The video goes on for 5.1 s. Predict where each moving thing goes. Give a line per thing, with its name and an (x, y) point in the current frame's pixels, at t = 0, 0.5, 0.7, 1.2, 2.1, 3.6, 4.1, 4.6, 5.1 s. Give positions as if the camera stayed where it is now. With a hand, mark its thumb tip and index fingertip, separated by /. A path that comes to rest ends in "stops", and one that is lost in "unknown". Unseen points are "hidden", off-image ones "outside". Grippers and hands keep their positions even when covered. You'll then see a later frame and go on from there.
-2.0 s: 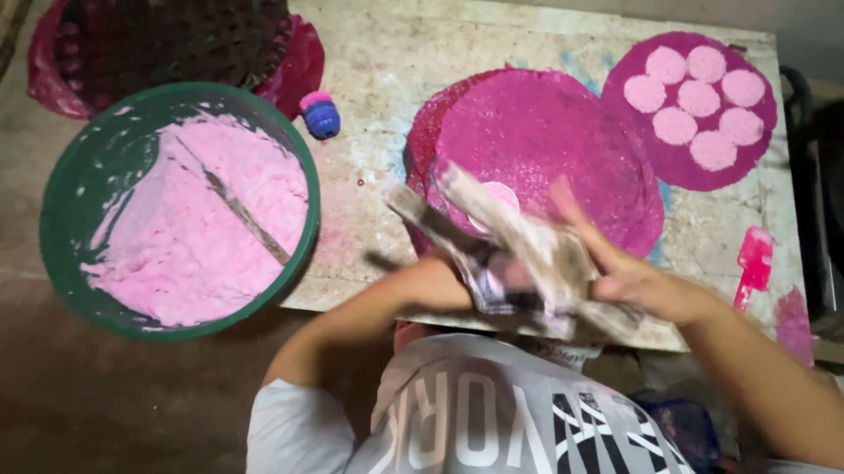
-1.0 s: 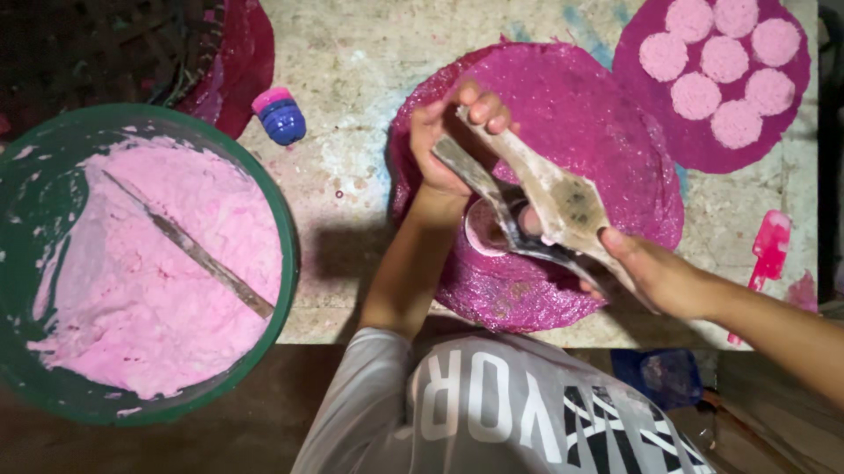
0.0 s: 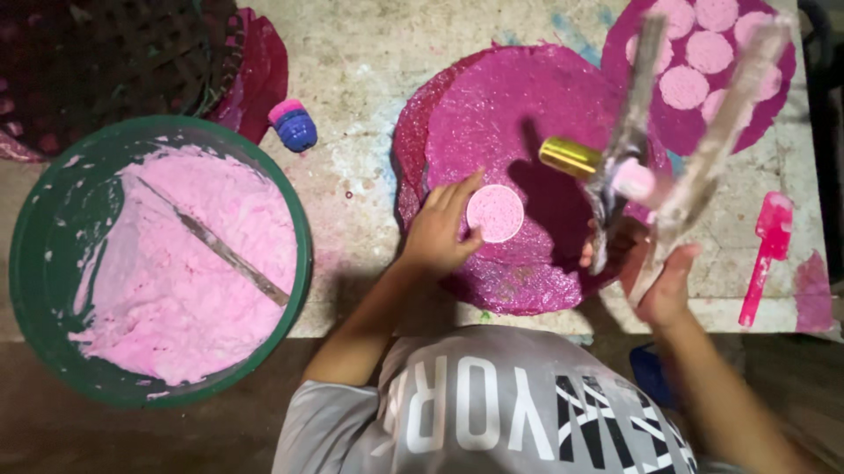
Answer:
wooden dough press with brass barrel: (640, 182) (716, 243) (721, 257) (691, 232) (543, 191) (522, 148) (503, 156) (654, 197) (694, 234)
white plastic ring mold: (494, 213) (488, 157) (481, 148) (482, 181) (492, 196) stops
round tray stacked with magenta mesh mats: (530, 178) (530, 178) (543, 187) (548, 178) stops
left hand: (476, 232)/(477, 172) (490, 190)/(449, 105) (455, 161)/(396, 111) (475, 214)/(476, 205) (420, 92)/(467, 74) (421, 76)/(437, 74) (404, 69)/(440, 63) (504, 215)/(516, 199) (497, 222)/(501, 177)
right hand: (702, 253)/(610, 221) (748, 322)/(652, 267) (744, 337)/(655, 269) (721, 313)/(634, 251) (610, 189)/(588, 242) (569, 150)/(591, 213) (551, 174)/(558, 208) (685, 264)/(620, 243) (727, 303)/(656, 275)

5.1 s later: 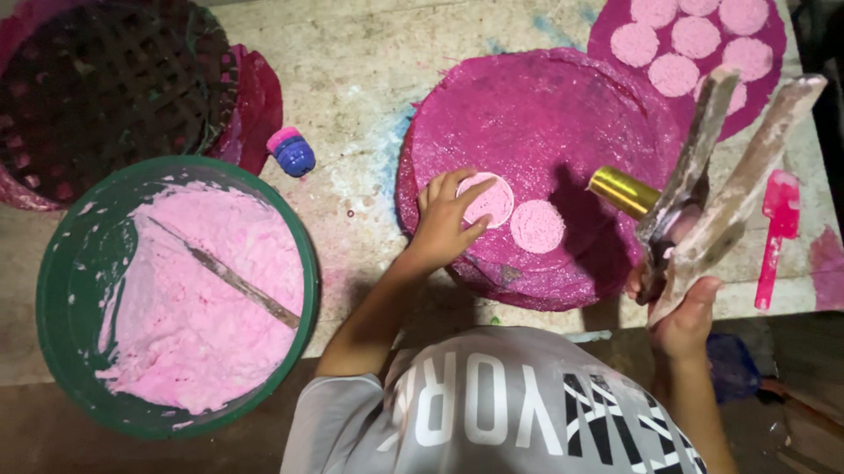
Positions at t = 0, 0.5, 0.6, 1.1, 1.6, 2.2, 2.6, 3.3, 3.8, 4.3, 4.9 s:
wooden dough press with brass barrel: (686, 217) (667, 219) (668, 217) (576, 170) (455, 111) (465, 107) (464, 134) (675, 173) (723, 208) (509, 456) (229, 461)
white plastic ring mold: (484, 200) (480, 188) (468, 158) (453, 154) (453, 154) (453, 154) (453, 154) (453, 157) (451, 160) (440, 142) (440, 142)
left hand: (490, 224)/(489, 180) (490, 220)/(460, 147) (481, 195)/(444, 124) (460, 152)/(419, 101) (346, 53)/(363, 66) (367, 53)/(379, 70) (374, 71)/(382, 92) (473, 162)/(477, 158) (471, 183)/(473, 146) (498, 452)/(515, 421) (193, 459)/(217, 421)
right hand: (725, 283)/(654, 261) (707, 280)/(640, 251) (705, 276)/(640, 249) (619, 211)/(580, 233) (501, 98)/(530, 151) (506, 98)/(527, 136) (505, 122)/(527, 164) (720, 223)/(653, 230) (729, 273)/(681, 275) outside/(551, 396) outside/(314, 450)

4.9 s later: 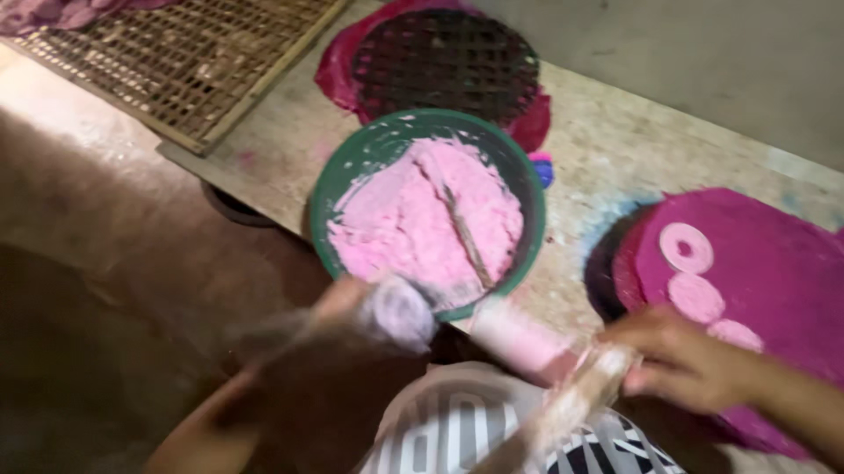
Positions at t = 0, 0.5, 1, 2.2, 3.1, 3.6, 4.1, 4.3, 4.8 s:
wooden dough press with brass barrel: (475, 342) (343, 179) (330, 185) (369, 207) (359, 201) (354, 197) (335, 177) (356, 189) (301, 170)
long wooden-handled knife: (462, 230) (465, 215) hidden (464, 217) (437, 204) (455, 209) (456, 188) (450, 204) (417, 179)
left hand: (409, 329)/(429, 317) (363, 220)/(362, 219) (351, 200)/(340, 185) (393, 210)/(391, 182) (382, 212)/(369, 171) (373, 209)/(350, 160) (349, 191)/(323, 144) (367, 192)/(350, 145) (328, 194)/(315, 166)
right hand: (625, 387)/(588, 373) (446, 188)/(467, 176) (488, 171)/(488, 166) (430, 222)/(415, 203) (475, 214)/(447, 192) (471, 226)/(453, 198) (489, 205)/(472, 183) (458, 212)/(432, 191) (439, 197)/(419, 166)

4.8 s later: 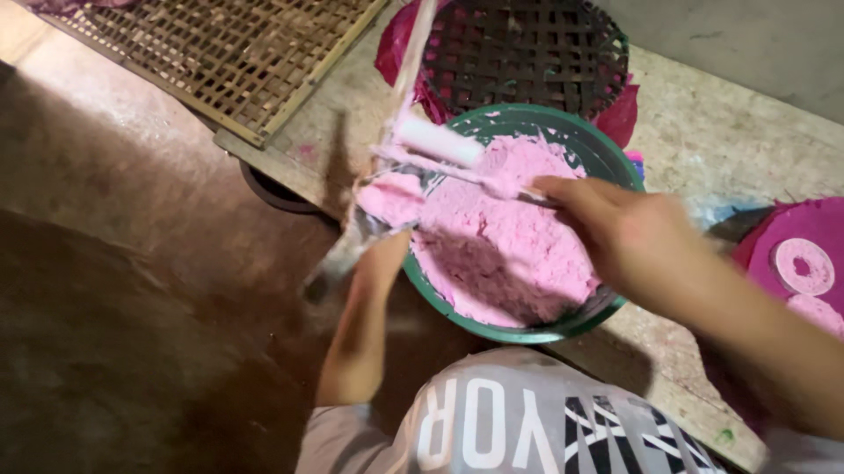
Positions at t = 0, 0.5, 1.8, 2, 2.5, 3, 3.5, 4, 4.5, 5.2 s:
wooden dough press with brass barrel: (385, 178) (405, 154) (690, 301) (721, 376) outside outside outside outside outside outside
white plastic ring mold: (803, 266) (803, 266) (803, 266) (803, 266) (803, 266) (803, 266) (803, 266) (803, 266) (803, 266) (803, 358)
round tray stacked with magenta mesh mats: (807, 303) (807, 303) (807, 303) (807, 303) (807, 303) (807, 303) (807, 303) (807, 303) outside outside
long wooden-handled knife: (521, 194) (529, 202) (503, 202) stops
left hand: (415, 205)/(399, 173) (420, 189)/(415, 162) (612, 335)/(631, 314) (659, 376)/(669, 352) outside/(840, 395) outside (824, 134)/outside (792, 176)/(793, 173) (693, 295)/(681, 268) (778, 390)/(803, 309)
right hand: (564, 224)/(542, 188) (536, 224)/(521, 194) outside (841, 442)/outside outside outside outside outside outside outside

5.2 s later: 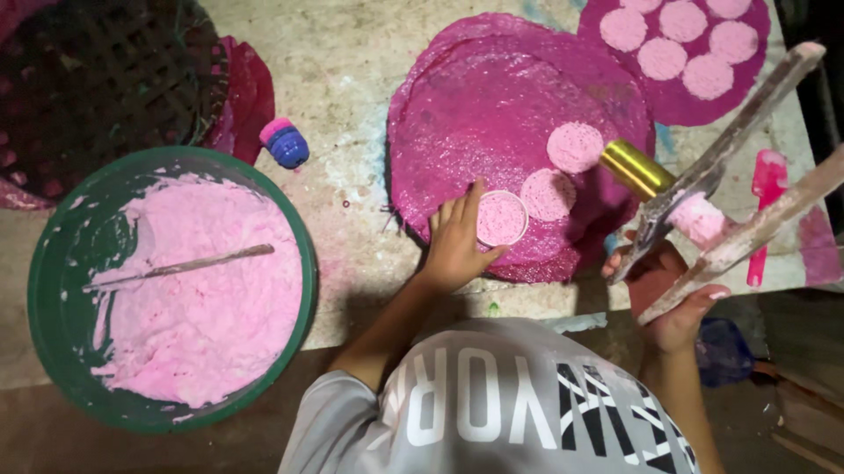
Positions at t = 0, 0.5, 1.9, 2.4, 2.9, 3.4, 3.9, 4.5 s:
wooden dough press with brass barrel: (696, 217) (691, 209) (473, 145) (470, 160) (471, 138) (522, 154) (658, 192) (581, 380)
white plastic ring mold: (500, 219) (453, 183) (454, 185) (454, 185) (454, 185) (460, 193) (454, 138) (453, 121)
left hand: (506, 251)/(478, 176) (466, 209)/(430, 144) (364, 100)/(379, 104) (362, 104)/(381, 111) (360, 92)/(379, 99) (457, 201)/(441, 140) (468, 170)/(437, 90) (565, 370)/(570, 349)
right hand: (730, 294)/(637, 233) (718, 292)/(632, 231) (511, 147)/(553, 185) (508, 158)/(541, 206) (507, 145)/(541, 182) (582, 200)/(544, 209) (688, 255)/(633, 230) (666, 423)/(687, 338)

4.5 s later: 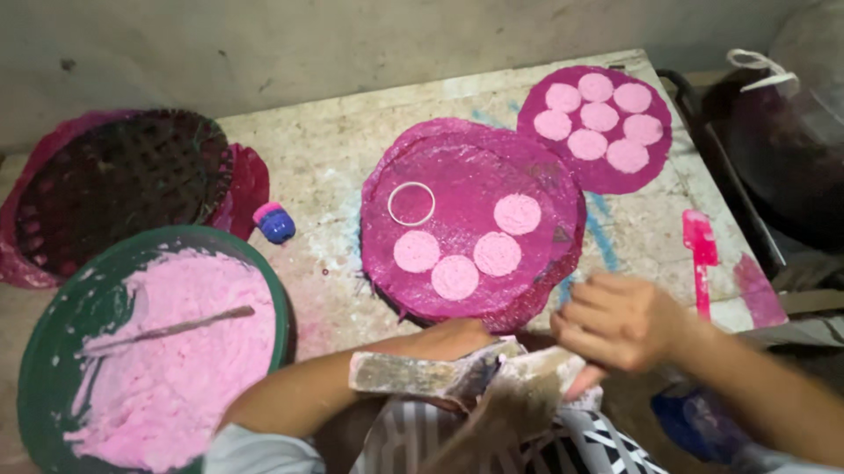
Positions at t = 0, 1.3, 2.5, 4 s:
wooden dough press with brass barrel: (494, 382) (60, 389) (65, 379) (114, 381)
long wooden-handled knife: (169, 330) (169, 330) (133, 347) (155, 355)
left hand: (490, 383)/(495, 365) (119, 406)/(126, 399) (87, 396)/(71, 378) (153, 387)/(124, 352)
right hand: (555, 402)/(557, 322) (174, 326)/(138, 303) (166, 354)/(109, 347) (148, 389)/(110, 378)

